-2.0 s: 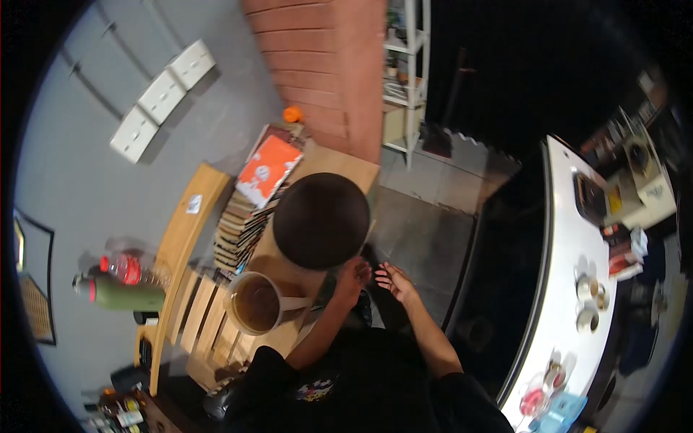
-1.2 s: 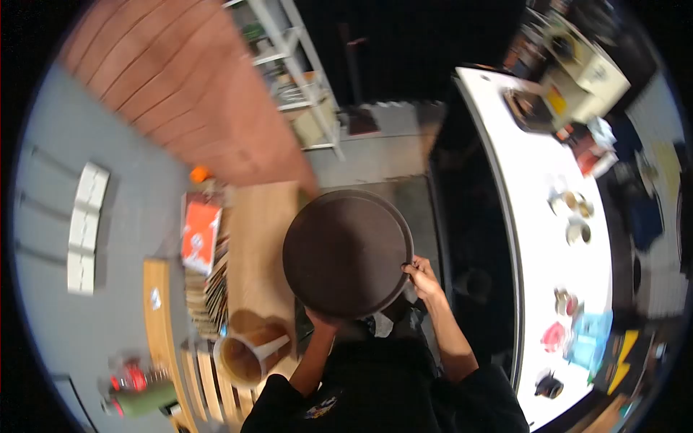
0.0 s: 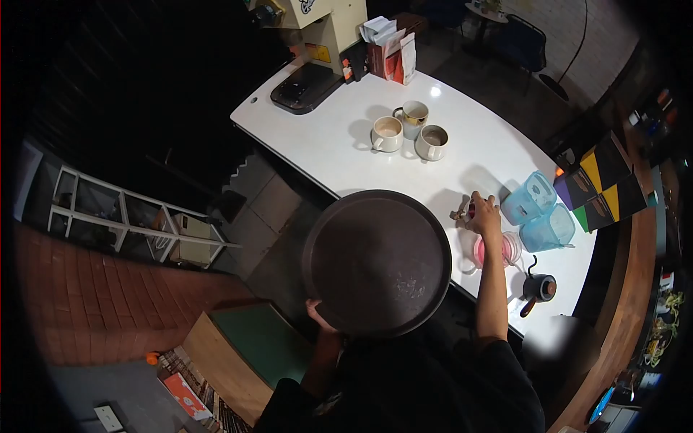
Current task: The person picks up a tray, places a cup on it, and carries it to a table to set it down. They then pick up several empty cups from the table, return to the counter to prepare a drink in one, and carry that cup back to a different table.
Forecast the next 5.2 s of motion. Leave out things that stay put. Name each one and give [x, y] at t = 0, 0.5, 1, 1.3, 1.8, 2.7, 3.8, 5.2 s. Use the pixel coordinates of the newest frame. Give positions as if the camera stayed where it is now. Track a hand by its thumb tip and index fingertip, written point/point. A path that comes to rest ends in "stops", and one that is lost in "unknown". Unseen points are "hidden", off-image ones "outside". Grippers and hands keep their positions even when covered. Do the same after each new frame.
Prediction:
round dark brown serving tray: [377, 264] [372, 255] [301, 238] [232, 217] [182, 177] [199, 84] [277, 24] [396, 4]
small cup of pink drink: [474, 212] [409, 221] [302, 233] [236, 211] [205, 183] [212, 97] [284, 40] [400, 22]
left hand: [304, 296]/[327, 283] [320, 298]/[327, 289] [277, 295]/[278, 275] [219, 270]/[220, 251] [182, 230]/[185, 217] [180, 106]/[185, 106] [272, 28]/[278, 31] [398, 9]/[402, 15]
right hand: [466, 221]/[476, 198] [414, 240]/[401, 196] [307, 245]/[282, 218] [239, 225]/[223, 187] [224, 134]/[230, 130] [239, 75]/[239, 81] [304, 37]/[303, 42] [407, 22]/[406, 26]

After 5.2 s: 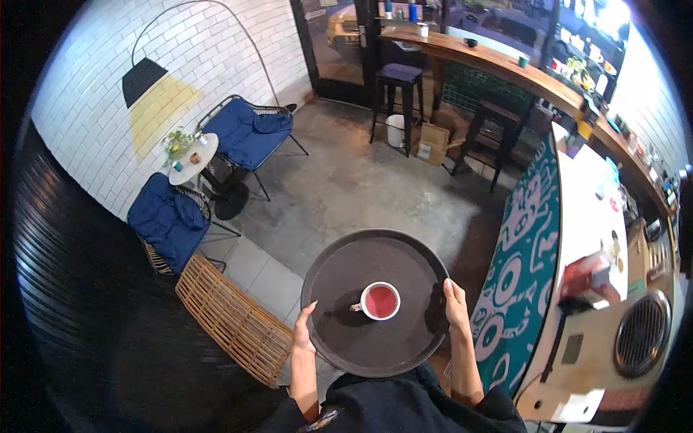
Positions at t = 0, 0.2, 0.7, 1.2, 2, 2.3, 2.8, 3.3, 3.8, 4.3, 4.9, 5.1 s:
round dark brown serving tray: [376, 303] [360, 259] [320, 188] [287, 149] [223, 136] [209, 141] [194, 151] [192, 163] [195, 169] stops
small cup of pink drink: [380, 301] [365, 254] [320, 181] [287, 142] [222, 130] [206, 135] [192, 147] [190, 160] [195, 167] [195, 167] [199, 167] [187, 154]
white mug with gold handle: [202, 139] [202, 139] [202, 139] [202, 139] [202, 139] [202, 139] [202, 139] [202, 139] [201, 143] [188, 152] [184, 147] [184, 147]
left hand: [308, 303]/[320, 296] [296, 267]/[306, 263] [270, 210]/[279, 209] [250, 169]/[258, 170] [201, 154]/[207, 159] [191, 160]/[199, 166] [180, 167]/[185, 172] [180, 173]/[182, 179] [185, 177]/[187, 183] stops
right hand: [446, 279]/[434, 284] [425, 228]/[415, 233] [362, 148]/[361, 158] [317, 116]/[323, 126] [239, 109]/[239, 118] [223, 113]/[221, 121] [211, 126]/[210, 133] [202, 139]/[207, 131] [200, 147]/[199, 140] [188, 155]/[185, 149] [190, 153]/[181, 153] [193, 155]/[184, 155]

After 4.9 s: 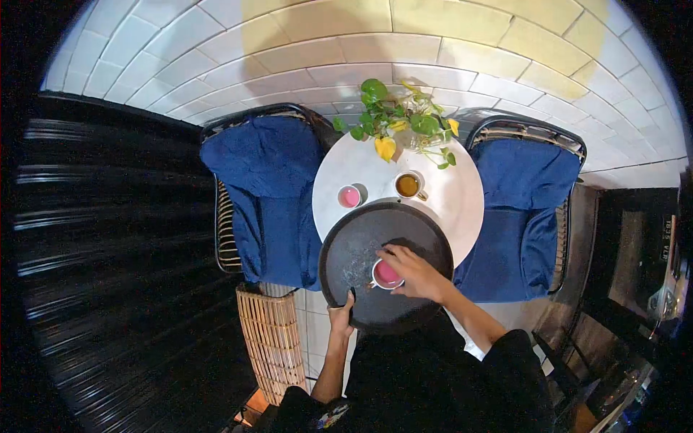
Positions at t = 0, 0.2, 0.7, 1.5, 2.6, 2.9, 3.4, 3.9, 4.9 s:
round dark brown serving tray: [387, 268] [388, 269] [379, 271] [379, 272] [372, 279] [380, 290] [431, 350] [476, 418] outside
small cup of pink drink: [388, 273] [388, 275] [458, 219] [457, 207] [459, 213] [459, 213] [459, 213] [459, 213] hidden
white mug with gold handle: [408, 185] [408, 185] [408, 185] [408, 185] [419, 207] [446, 285] [452, 405] outside outside
left hand: [351, 290]/[348, 285] [352, 292]/[348, 285] [347, 297]/[340, 289] [347, 298]/[342, 291] [340, 304]/[335, 294] [341, 307]/[337, 295] [392, 348]/[392, 331] [465, 415]/[465, 402] [537, 429]/[539, 420]
right hand: [395, 290]/[381, 250] [396, 291]/[383, 256] [454, 233]/[463, 195] [449, 218]/[460, 187] [421, 220]/[431, 225] [441, 292]/[453, 291] [438, 397]/[448, 393] outside outside

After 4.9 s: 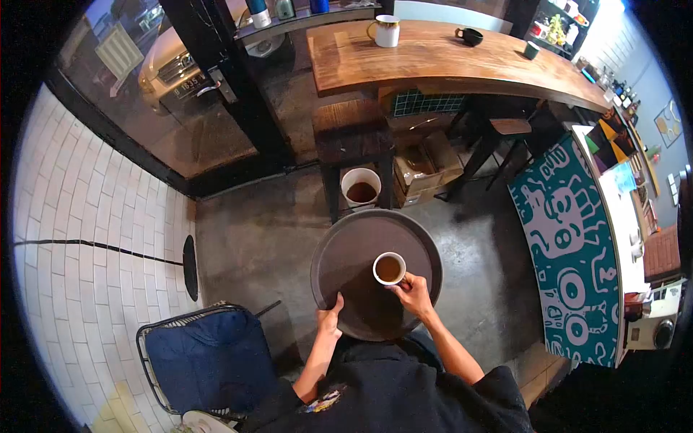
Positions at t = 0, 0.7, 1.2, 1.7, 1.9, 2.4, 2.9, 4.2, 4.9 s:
round dark brown serving tray: [377, 275] [346, 226] [337, 269] [365, 259] [370, 254] [374, 248] [373, 250] [365, 252] [450, 237]
white mug with gold handle: [389, 268] [368, 208] [375, 191] [376, 193] [379, 195] [389, 196] [385, 190] [374, 191] [464, 229]
left hand: [342, 292]/[337, 285] [327, 252]/[323, 254] [331, 298]/[329, 303] [360, 285]/[360, 289] [366, 276]/[365, 282] [369, 268]/[373, 281] [370, 270]/[370, 279] [351, 271]/[349, 278] [429, 236]/[410, 234]
right hand: [389, 283]/[393, 278] [372, 217]/[385, 214] [378, 202]/[391, 194] [378, 192]/[383, 198] [375, 193]/[382, 195] [384, 192]/[386, 195] [376, 184]/[378, 181] [375, 193]/[382, 198] [463, 236]/[467, 245]

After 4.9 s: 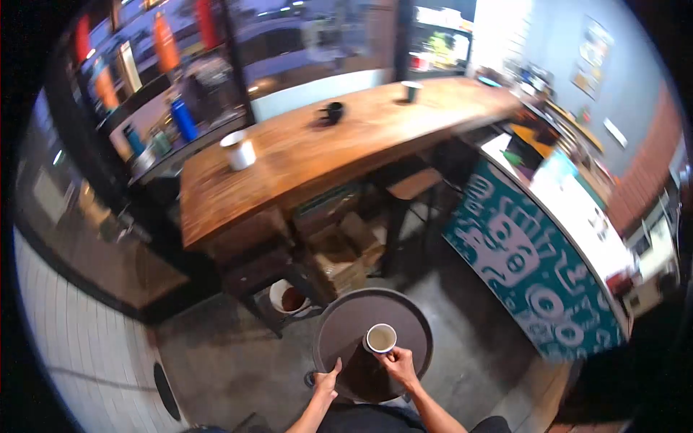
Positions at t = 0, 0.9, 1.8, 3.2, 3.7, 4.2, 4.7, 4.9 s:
round dark brown serving tray: [372, 345] [560, 385] [615, 383] [650, 335] [655, 304] [652, 269] [641, 240] [636, 224]
white mug with gold handle: [380, 339] [541, 378] [599, 385] [639, 342] [646, 310] [645, 275] [634, 244] [628, 229]
left hand: [343, 356]/[328, 354] [529, 368]/[523, 365] [606, 363]/[600, 363] [638, 322]/[635, 328] [645, 295]/[644, 301] [640, 267]/[640, 271] [631, 247]/[629, 249] [627, 231]/[624, 233]
right hand: [377, 350]/[386, 357] [565, 407]/[569, 407] [597, 418]/[591, 419] [643, 358]/[640, 358] [651, 319]/[647, 323] [651, 278]/[647, 281] [639, 240]/[639, 246] [631, 224]/[631, 228]

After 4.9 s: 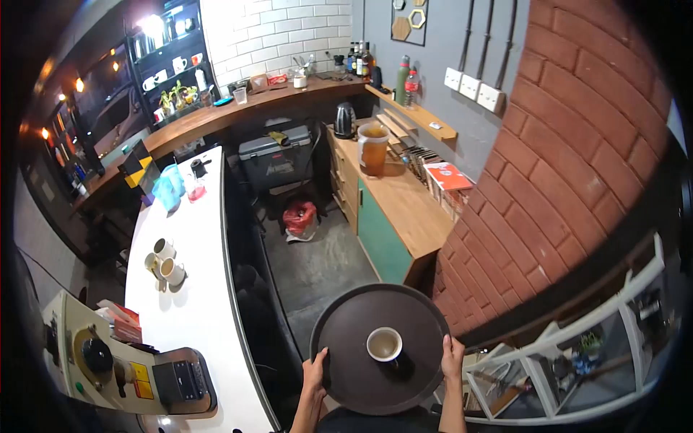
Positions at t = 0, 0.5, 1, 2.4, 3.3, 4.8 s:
round dark brown serving tray: [380, 349] [374, 259] [378, 204] [412, 203] [399, 196] hidden
white mug with gold handle: [384, 344] [376, 269] [380, 217] [412, 207] [370, 189] [183, 249]
left hand: [327, 343]/[333, 347] [325, 276]/[329, 282] [344, 209]/[346, 213] [382, 206]/[376, 214] [324, 200]/[327, 204] [196, 246]/[188, 259]
right hand: [448, 333]/[447, 344] [425, 259]/[429, 272] [420, 233]/[419, 245] [408, 214]/[408, 215] [364, 195]/[360, 200] [191, 242]/[197, 244]

